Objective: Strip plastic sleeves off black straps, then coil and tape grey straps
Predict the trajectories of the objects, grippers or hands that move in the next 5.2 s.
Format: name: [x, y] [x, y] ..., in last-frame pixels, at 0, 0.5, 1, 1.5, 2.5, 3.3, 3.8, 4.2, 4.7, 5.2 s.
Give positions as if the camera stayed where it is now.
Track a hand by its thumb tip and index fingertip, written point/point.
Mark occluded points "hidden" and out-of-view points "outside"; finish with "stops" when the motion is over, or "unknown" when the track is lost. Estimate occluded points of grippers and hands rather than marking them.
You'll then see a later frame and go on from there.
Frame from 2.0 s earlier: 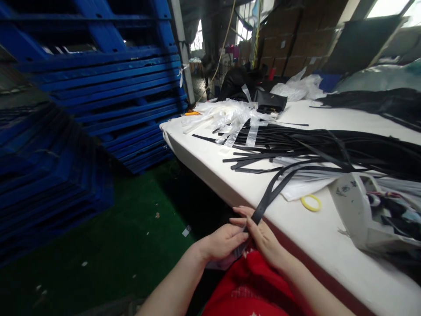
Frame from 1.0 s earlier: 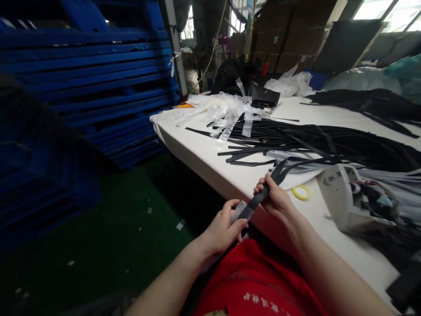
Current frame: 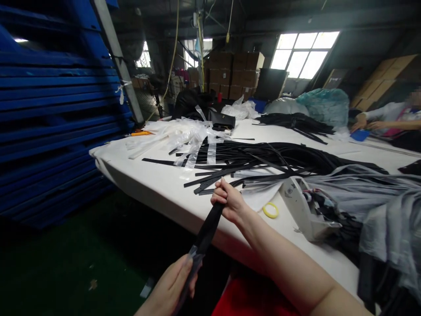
long black strap: [209, 226] [210, 233] [210, 239] [205, 238] [213, 221] [218, 234] [220, 213] [212, 230] [218, 201] [230, 108]
clear plastic sleeve: [191, 268] [183, 301] [192, 274] [184, 270] [201, 260] [201, 265] [205, 250] [204, 255] [211, 230] [181, 244]
left hand: [193, 259]/[199, 273] [196, 257]/[205, 272] [189, 256]/[205, 274] [180, 259]/[189, 280] [193, 252]/[205, 263] [198, 253]/[204, 274] [199, 235]/[210, 249] [197, 244]/[206, 260] [206, 204]/[215, 227] [199, 153]/[211, 179]
right hand: [221, 175]/[220, 184] [214, 194]/[218, 201] [216, 196]/[213, 202] [211, 213]/[212, 226] unknown

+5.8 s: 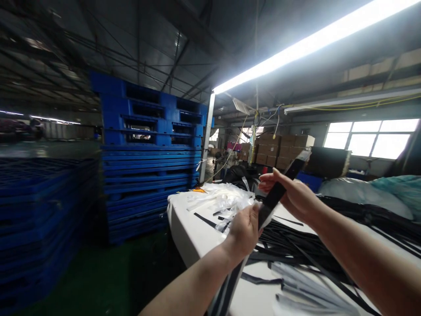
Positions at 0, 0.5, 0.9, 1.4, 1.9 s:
long black strap: [275, 195] [294, 194] [294, 194] [288, 198] [286, 207]
clear plastic sleeve: [230, 281] [239, 290] [236, 294] [232, 298] [230, 311]
left hand: [257, 203]/[261, 220] [269, 209]/[271, 229] [269, 210]/[270, 231] [268, 211]/[269, 231] [272, 214]/[274, 234]
right hand: [271, 171]/[261, 181] [301, 160]/[305, 149] [313, 159]/[309, 149] [308, 167]/[294, 167] [290, 189]/[286, 181]

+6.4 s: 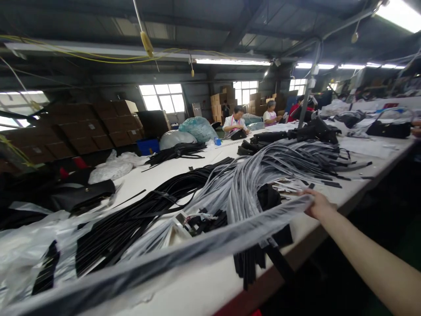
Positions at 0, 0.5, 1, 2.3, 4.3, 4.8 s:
long black strap: [178, 256] outside [216, 212] hidden hidden hidden
clear plastic sleeve: [191, 252] outside [212, 184] hidden hidden hidden
grey plastic-sleeved strap: hidden hidden hidden [239, 235] outside outside
right hand: [300, 191]/[300, 191] [357, 254]/[385, 256] [269, 150]/[268, 153] [244, 267]/[253, 276] outside unknown

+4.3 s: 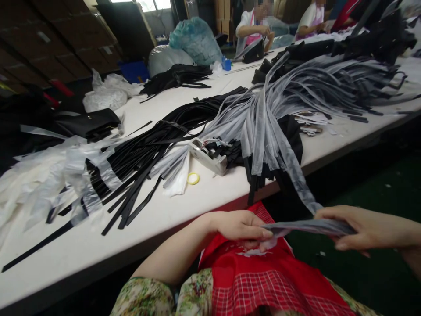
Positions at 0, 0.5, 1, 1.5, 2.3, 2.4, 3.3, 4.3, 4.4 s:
grey plastic-sleeved strap: [309, 226] [305, 221] [258, 202] [282, 206] [269, 196] [265, 197] [231, 168] [237, 196] [236, 196]
left hand: [278, 237]/[266, 259] [303, 218]/[290, 236] [250, 179]/[260, 184] [273, 211]/[264, 221] [262, 189]/[273, 218] [259, 181]/[277, 210] [217, 152]/[241, 161] [224, 178]/[239, 189] [226, 180]/[239, 190]

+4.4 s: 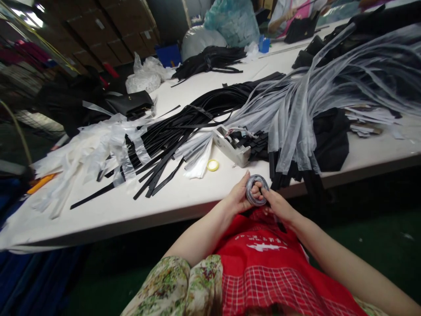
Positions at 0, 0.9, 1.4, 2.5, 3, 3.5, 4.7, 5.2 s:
grey plastic-sleeved strap: [257, 190] [255, 196] [265, 230] [236, 193] [233, 184] [237, 183] [233, 187] [231, 188]
left hand: [247, 172]/[260, 185] [253, 179]/[254, 184] [265, 209]/[266, 203] [232, 180]/[236, 187] [226, 168]/[230, 173] [229, 170]/[234, 173] [229, 172]/[232, 173] [227, 173]/[231, 174]
right hand: [259, 188]/[254, 195] [259, 195]/[254, 198] [262, 221]/[258, 223] [336, 155]/[334, 161] unknown

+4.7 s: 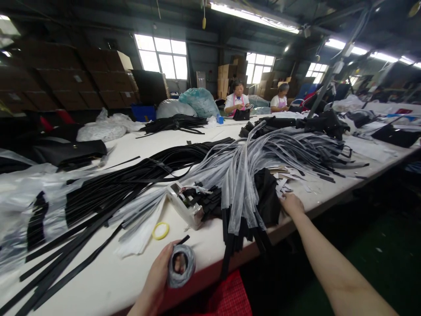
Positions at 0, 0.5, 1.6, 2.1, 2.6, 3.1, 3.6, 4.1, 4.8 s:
grey plastic-sleeved strap: [180, 265] [177, 267] outside outside outside outside outside outside outside
white paper strip: hidden [282, 198] [202, 304] outside outside [200, 313] [196, 308] outside outside
left hand: [176, 243]/[183, 242] [172, 246]/[180, 244] [183, 299]/[195, 300] [184, 301]/[199, 302] outside outside outside outside/[189, 315] outside
right hand: [280, 198]/[283, 196] [285, 201]/[285, 203] outside/[202, 311] outside [190, 315]/outside [186, 312]/outside [197, 300]/[197, 311] outside outside

